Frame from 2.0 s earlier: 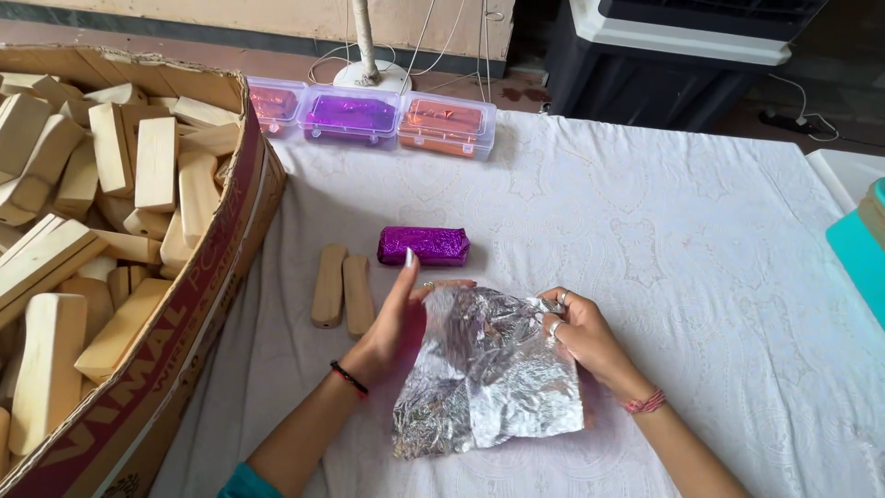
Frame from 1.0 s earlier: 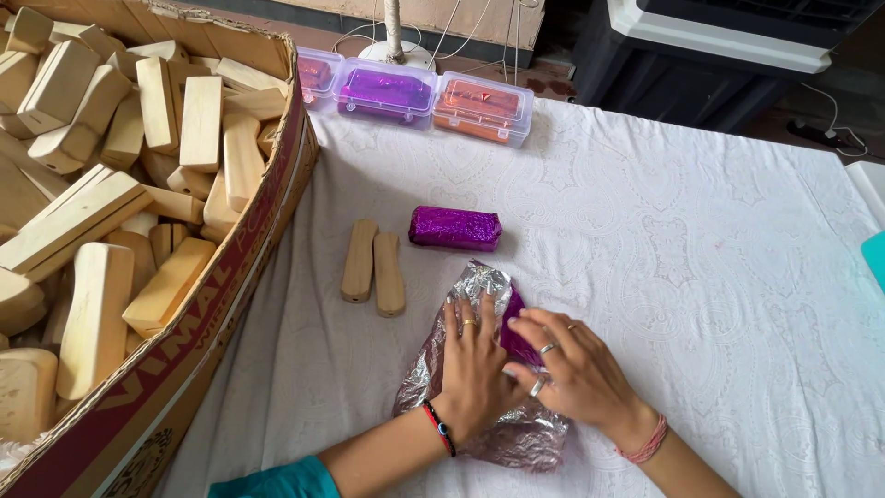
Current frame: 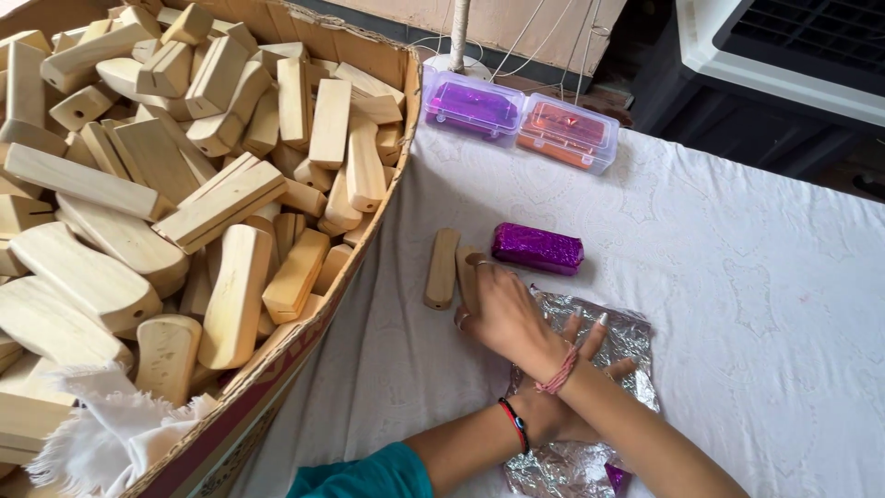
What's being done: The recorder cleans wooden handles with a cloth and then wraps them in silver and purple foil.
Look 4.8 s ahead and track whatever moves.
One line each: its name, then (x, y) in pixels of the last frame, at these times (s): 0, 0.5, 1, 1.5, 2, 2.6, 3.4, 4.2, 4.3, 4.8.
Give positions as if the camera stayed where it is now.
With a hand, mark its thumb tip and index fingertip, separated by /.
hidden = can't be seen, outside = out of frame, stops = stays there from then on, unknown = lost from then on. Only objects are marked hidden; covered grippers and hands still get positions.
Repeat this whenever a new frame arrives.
silver and purple foil sheet: (588, 394) (593, 388) (599, 411) (633, 411) (633, 411) (633, 411) (633, 411) (633, 411) (633, 411) (619, 406)
pair of wooden handles: (455, 274) (454, 252) (553, 273) (599, 328) (613, 328) (600, 349) (603, 344) (606, 349) stops
left hand: (615, 439)/(630, 367) (615, 429)/(634, 361) (638, 434)/(614, 356) (614, 383)/(619, 351) (571, 334)/(587, 287) (557, 361)/(576, 320) (563, 374)/(581, 319) (567, 361)/(588, 321) (567, 364)/(584, 320) (580, 316)/(588, 285)
right hand: (461, 306)/(474, 251) (422, 281)/(440, 230) (557, 300)/(563, 234) (618, 358)/(596, 304) (612, 350)/(607, 309) (608, 374)/(599, 331) (618, 374)/(618, 329) (612, 382)/(613, 351) (616, 384)/(625, 344) (643, 327)/(643, 320)

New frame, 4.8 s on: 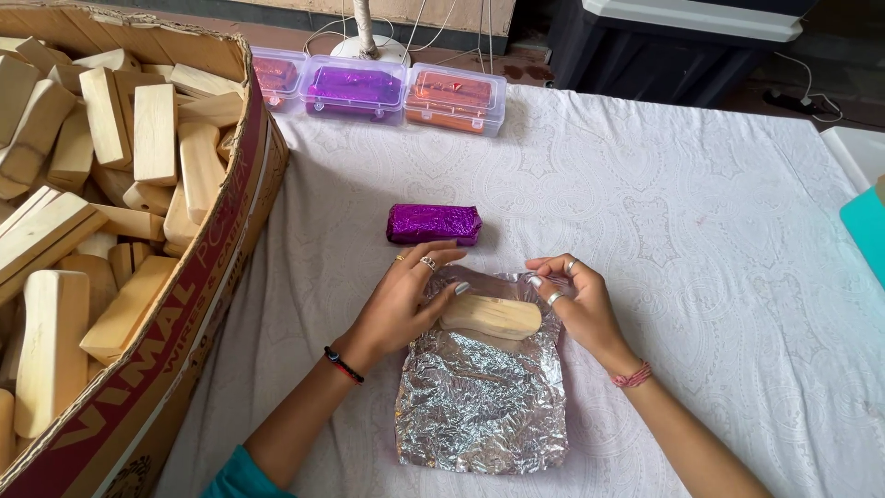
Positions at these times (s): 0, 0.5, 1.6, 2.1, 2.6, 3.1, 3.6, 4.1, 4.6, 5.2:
silver and purple foil sheet: (481, 371) (482, 378) (495, 383) (495, 368) (538, 347) (518, 312) (505, 309) (513, 343) (502, 319) (504, 299)
left hand: (460, 286)/(465, 253) (461, 291)/(465, 280) (463, 341)/(462, 315) (460, 450)/(471, 431) (472, 329)/(476, 313) (454, 262)/(451, 260) (434, 336)/(433, 268) (457, 340)/(471, 299) (459, 316)/(471, 284) (452, 298)/(418, 232)
right hand: (538, 283)/(538, 275) (534, 329)/(526, 309) (519, 346)/(525, 321) (517, 346)/(522, 324) (519, 356)/(519, 322) (592, 361)/(529, 314) (538, 327)/(528, 323) (535, 351)/(533, 326) (550, 325)/(529, 314) (548, 301)/(549, 281)

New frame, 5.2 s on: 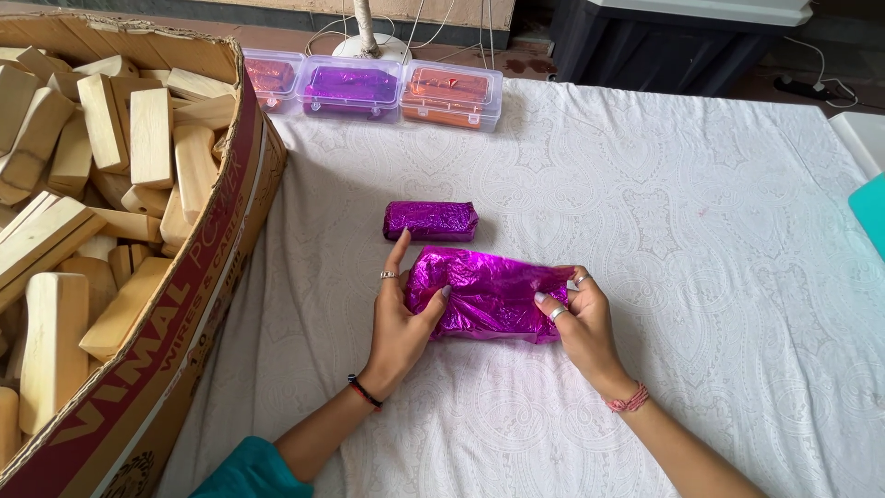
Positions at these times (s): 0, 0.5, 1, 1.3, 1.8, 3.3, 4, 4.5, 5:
silver and purple foil sheet: (489, 295) (491, 294) (483, 304) (480, 314) (486, 329) (495, 349) (499, 369) (489, 348) (493, 357)
left hand: (444, 296)/(409, 231) (441, 297)/(436, 237) (444, 296)/(456, 273) (430, 295)/(433, 288) (478, 365)/(472, 303) (466, 357)/(481, 315) (478, 409)/(483, 362) (481, 365)/(501, 353) (489, 368)/(507, 358)
right hand: (541, 297)/(542, 277) (560, 284)/(573, 265) (498, 338)/(481, 302) (496, 345)/(488, 302) (515, 363)/(498, 321) (525, 377)/(516, 330) (532, 393)/(513, 338) (582, 306)/(569, 299) (561, 331)/(544, 276)

